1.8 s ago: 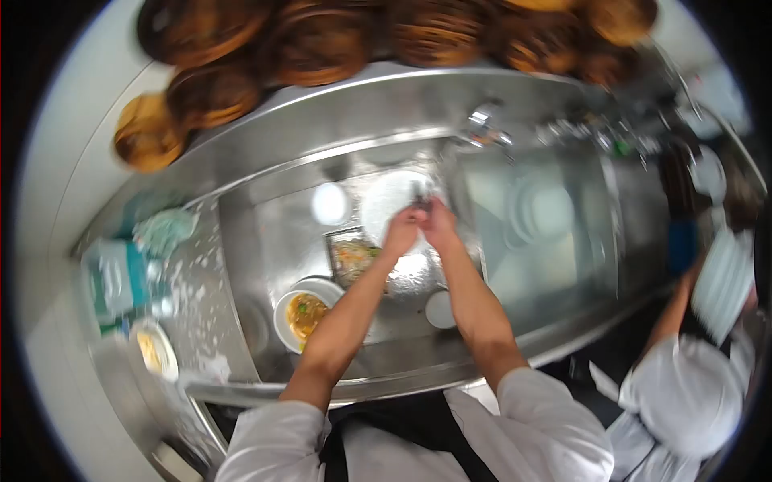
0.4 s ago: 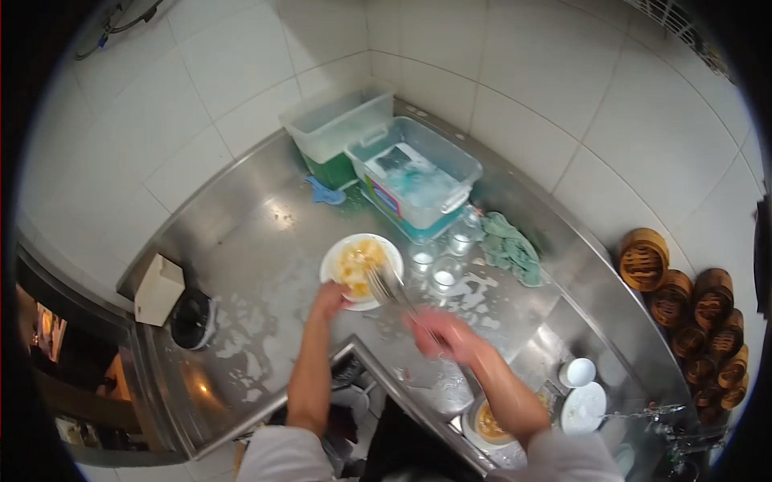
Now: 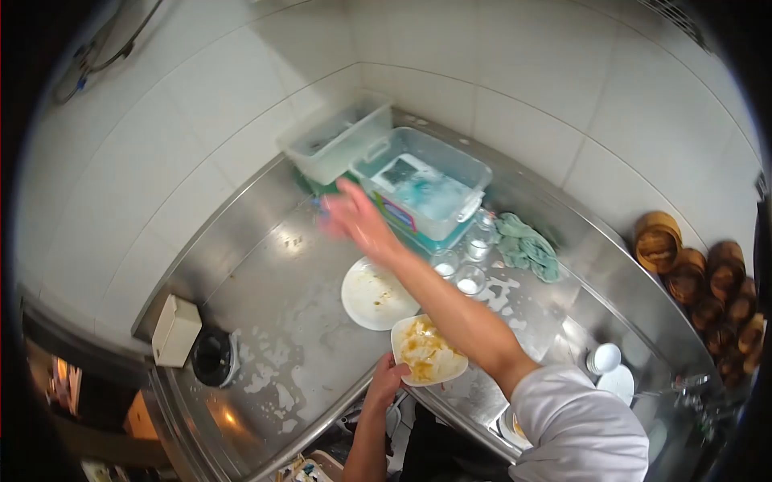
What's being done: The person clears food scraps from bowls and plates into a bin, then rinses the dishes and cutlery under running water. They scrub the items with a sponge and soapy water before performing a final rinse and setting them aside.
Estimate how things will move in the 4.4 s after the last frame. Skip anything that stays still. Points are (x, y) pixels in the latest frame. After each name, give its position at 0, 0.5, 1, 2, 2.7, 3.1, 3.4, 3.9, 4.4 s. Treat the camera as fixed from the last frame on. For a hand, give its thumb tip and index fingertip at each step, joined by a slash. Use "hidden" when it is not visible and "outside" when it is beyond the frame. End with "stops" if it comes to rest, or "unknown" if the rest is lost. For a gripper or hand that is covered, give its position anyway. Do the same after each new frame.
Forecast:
square white dish: (428, 351) (625, 397) (666, 402) (628, 423) (625, 424) (632, 422) (617, 415) (618, 423) (621, 420)
small white bowl: (579, 464) (579, 464) (579, 464) (632, 393) (620, 402) (616, 400) (623, 400) stops
left hand: (408, 366)/(407, 354) (574, 396)/(578, 383) (627, 398)/(624, 392) (584, 422)/(588, 406) (589, 424)/(588, 410) (601, 409)/(596, 409) (582, 417)/(584, 401) stops
right hand: (334, 209)/(342, 179) (666, 373)/(665, 366) (636, 395)/(634, 393) (631, 402)/(627, 399) (610, 405)/(619, 396) (613, 394)/(613, 389) (613, 403)/(616, 394) (619, 401)/(621, 399) (618, 397)/(625, 389)

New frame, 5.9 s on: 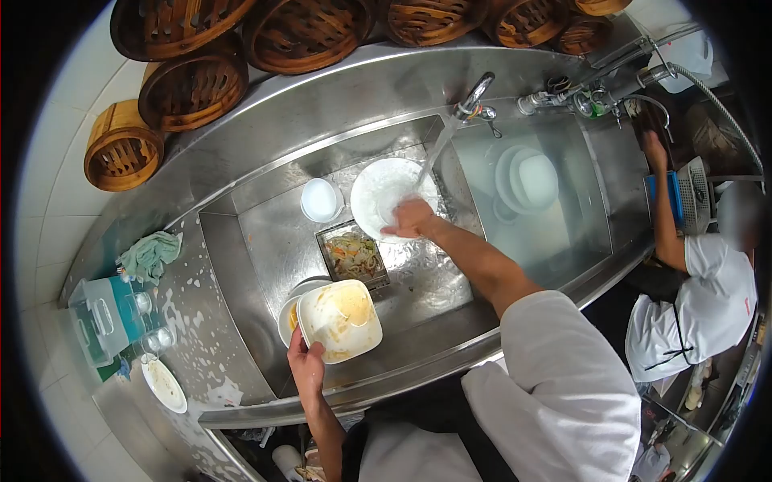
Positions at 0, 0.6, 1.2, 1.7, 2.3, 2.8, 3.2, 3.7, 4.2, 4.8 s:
square white dish: (340, 321) (333, 327) (322, 337) (323, 336) (321, 336) (330, 317) (402, 206) (396, 204) (411, 216) (445, 282)
square white dish: hidden hidden hidden hidden hidden hidden hidden hidden (380, 200) (395, 206)
small white bowl: (409, 202) (413, 197) (304, 203) (311, 203) (315, 196) (320, 199) stops
left hand: (318, 344)/(306, 316) (312, 353)/(302, 327) (305, 365)/(293, 341) (306, 363)/(293, 339) (304, 363)/(294, 340) (312, 342)/(301, 317) (386, 228)/(376, 213) (381, 221)/(371, 204) (379, 209)/(370, 206) (379, 208)/(372, 203)
right hand: (379, 223)/(399, 205) (395, 213)/(397, 204) (317, 224)/(313, 221) (315, 216)/(314, 207) (333, 194)/(337, 195) (339, 191)/(347, 181) (406, 186)/(404, 188) (395, 210)/(396, 202) (427, 220)/(427, 223) (452, 259)/(452, 248)

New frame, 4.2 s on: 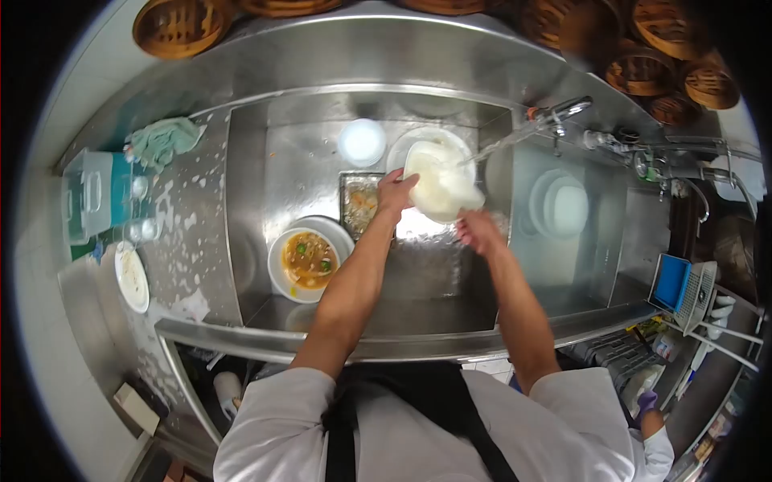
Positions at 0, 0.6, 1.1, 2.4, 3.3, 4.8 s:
square white dish: (449, 193) (455, 269) (433, 270) hidden hidden hidden
square white dish: (425, 165) (436, 177) (435, 183) (446, 278) stops
large white soup bowl: (305, 263) (305, 263) (305, 263) (308, 261) (390, 226) (445, 164)
left hand: (419, 173)/(409, 167) (418, 172)/(411, 165) (409, 179)/(410, 180) (283, 270)/(279, 259) (317, 268)/(304, 242) (253, 430)/(248, 427)
right hand: (460, 203)/(459, 206) (468, 249)/(472, 239) (455, 182)/(465, 170) (467, 143)/(455, 136) (405, 255)/(418, 225) (448, 198)/(444, 189)

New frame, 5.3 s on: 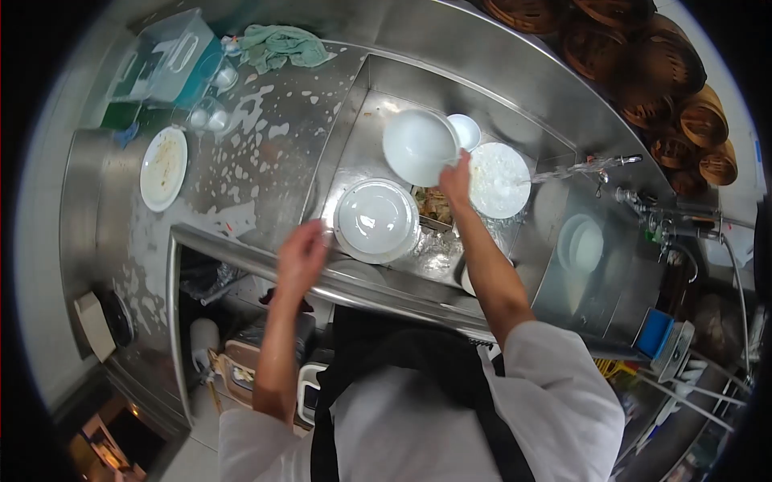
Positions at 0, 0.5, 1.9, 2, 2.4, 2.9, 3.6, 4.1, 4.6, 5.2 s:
square white dish: (470, 280) (470, 280) (470, 280) (470, 280) (470, 280) (486, 271) (489, 265) stops
large white soup bowl: (421, 147) (394, 119) stops
round white plate: (376, 221) (374, 219) (516, 182) (552, 188) hidden hidden hidden hidden hidden hidden
round white plate: hidden hidden (474, 157) (484, 171) (513, 183) (507, 193) (466, 260) stops
pale food scrap: hidden hidden (376, 217) (376, 217) (376, 217) (376, 217) (376, 217) (356, 218) (235, 373) hidden
left hand: (318, 240)/(317, 225) (351, 194)/(341, 185) (504, 167)/(492, 171) (500, 163)/(487, 166) (514, 179)/(496, 174) (479, 254)/(486, 242) (484, 242)/(488, 234) (287, 297)/(275, 280) (242, 369)/(236, 367) (329, 221)/(322, 202)
right hand: (448, 166)/(458, 146) (389, 193)/(404, 179) (558, 186)/(566, 185) (576, 193)/(581, 196) (555, 187)/(560, 190) (536, 185)/(537, 174) (511, 163)/(506, 156) (354, 225)/(353, 220) (286, 271)/(275, 266) (400, 208)/(412, 197)

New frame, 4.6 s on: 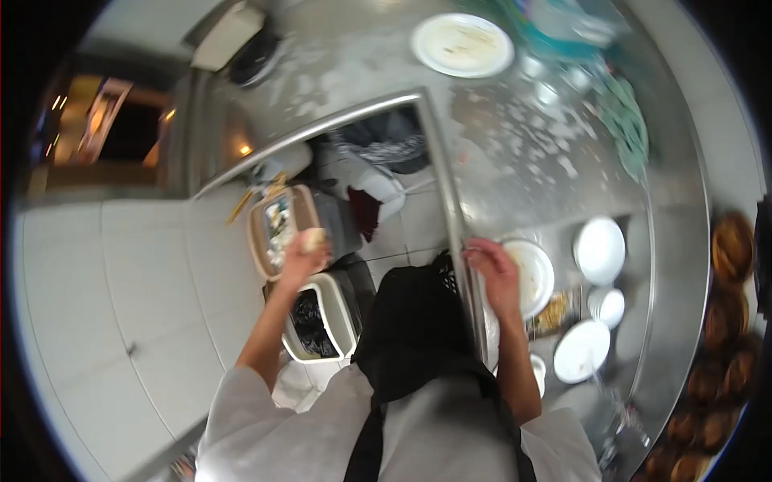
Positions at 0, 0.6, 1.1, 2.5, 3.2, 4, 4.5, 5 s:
oval white plate: (462, 46) (462, 46) (462, 46) (462, 46) (462, 46) (450, 36) (541, 336) (587, 353)
round white plate: (525, 278) (523, 283) (551, 352) (562, 359) (516, 371) stops
round white plate: hidden hidden hidden (533, 308) (580, 363) (588, 354) (588, 354) hidden
left hand: (324, 246)/(317, 235) (541, 276)/(551, 259) (561, 346)/(557, 341) (552, 313)/(548, 299) (576, 341)/(577, 331) (425, 31)/(429, 29) (550, 297)/(545, 294) (505, 248)/(507, 240)
right hand: (483, 261)/(480, 246) (548, 305)/(557, 308) (580, 385)/(585, 386) (563, 393)/(558, 397) (570, 380)/(570, 375) (633, 414)/(639, 409) (566, 365)/(560, 357) (570, 361)/(566, 356)

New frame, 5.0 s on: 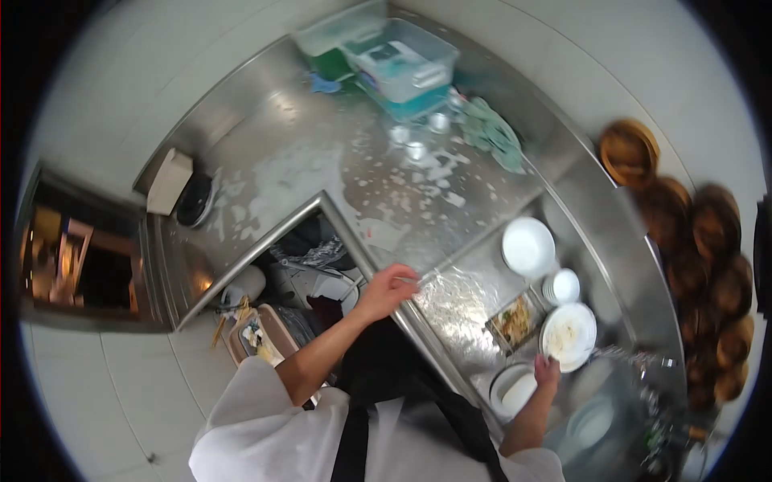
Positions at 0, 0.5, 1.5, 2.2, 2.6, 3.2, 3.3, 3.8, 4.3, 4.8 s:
chrome faucet spout: (653, 359) (651, 360) hidden (653, 376) stops
dark scouring sponge: hidden (381, 53) (381, 53) (381, 53) (381, 53) (389, 44) (398, 39) hidden hidden hidden
left hand: (410, 283)/(410, 277) (187, 258)/(186, 266) (289, 125)/(290, 123) (370, 148)/(372, 137) (376, 212)/(388, 200) (352, 186)/(356, 185) (351, 177)/(354, 181) (426, 247)/(423, 251) (450, 316)/(446, 314) (447, 316)/(442, 314)
right hand: (553, 351)/(547, 350) (627, 341)/(624, 336) (564, 347)/(558, 346) (506, 181)/(509, 181) (376, 41)/(383, 35) (393, 54)/(398, 52) (439, 110)/(443, 105) (594, 350)/(597, 350) (568, 327)/(573, 321) (575, 330)/(582, 327)

